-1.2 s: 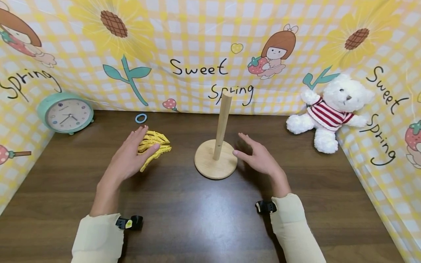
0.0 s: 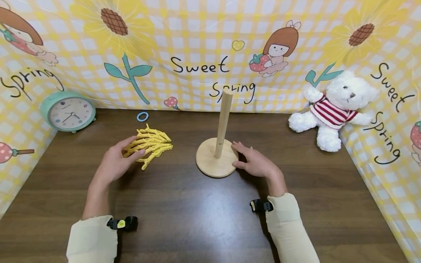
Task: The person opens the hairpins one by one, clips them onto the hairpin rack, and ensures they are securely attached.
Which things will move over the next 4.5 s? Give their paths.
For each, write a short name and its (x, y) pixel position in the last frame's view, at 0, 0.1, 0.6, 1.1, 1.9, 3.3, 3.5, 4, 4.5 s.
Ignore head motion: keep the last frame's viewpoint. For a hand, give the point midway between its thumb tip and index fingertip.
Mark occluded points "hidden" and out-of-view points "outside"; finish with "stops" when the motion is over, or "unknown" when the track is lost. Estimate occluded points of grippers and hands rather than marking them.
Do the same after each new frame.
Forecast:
yellow hair clip: (149, 145) (149, 145) (149, 145) (149, 145) (140, 141) (175, 142) (178, 143) (188, 144) (200, 145)
left hand: (135, 142) (135, 143) (129, 145) (125, 149) (117, 140) (158, 144) (162, 145) (173, 149) (182, 150)

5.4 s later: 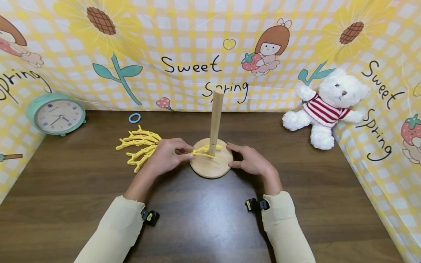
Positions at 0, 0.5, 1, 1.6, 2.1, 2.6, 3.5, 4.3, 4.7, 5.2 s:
left hand: (188, 152) (189, 153) (191, 154) (193, 157) (191, 156) (184, 151) (146, 145) (127, 157) (127, 164) (128, 166)

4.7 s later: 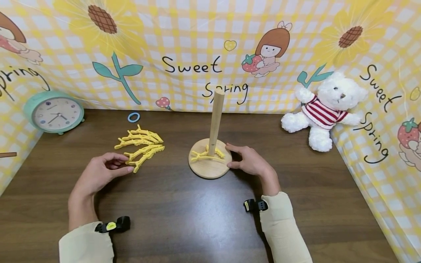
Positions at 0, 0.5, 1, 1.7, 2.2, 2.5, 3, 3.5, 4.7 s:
yellow hair clip: (146, 156) (146, 156) (148, 155) (149, 151) (157, 146) (164, 145) (175, 143) (188, 144) (205, 145)
left hand: (126, 164) (127, 165) (131, 165) (128, 160) (136, 152) (143, 150) (154, 149) (169, 152) (188, 153)

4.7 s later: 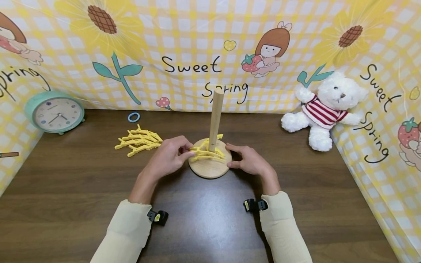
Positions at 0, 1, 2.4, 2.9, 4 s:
left hand: (188, 153) (191, 152) (186, 150) (165, 142) (129, 141)

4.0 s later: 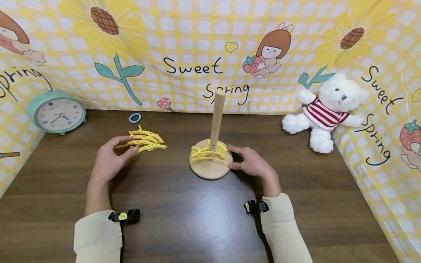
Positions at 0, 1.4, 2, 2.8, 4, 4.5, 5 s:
yellow hair clip: (149, 148) (147, 153) (149, 153) (159, 152) (173, 144) (186, 139) (205, 142)
left hand: (130, 142) (130, 149) (130, 151) (138, 152) (153, 147) (166, 146) (187, 149)

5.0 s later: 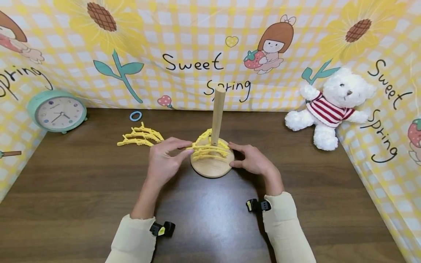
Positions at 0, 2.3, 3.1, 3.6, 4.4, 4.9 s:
yellow hair clip: (136, 140) (136, 140) (136, 140) (136, 140) (136, 141) (144, 138)
left hand: (186, 147) (187, 142) (130, 130) (120, 130) (122, 138) (124, 141)

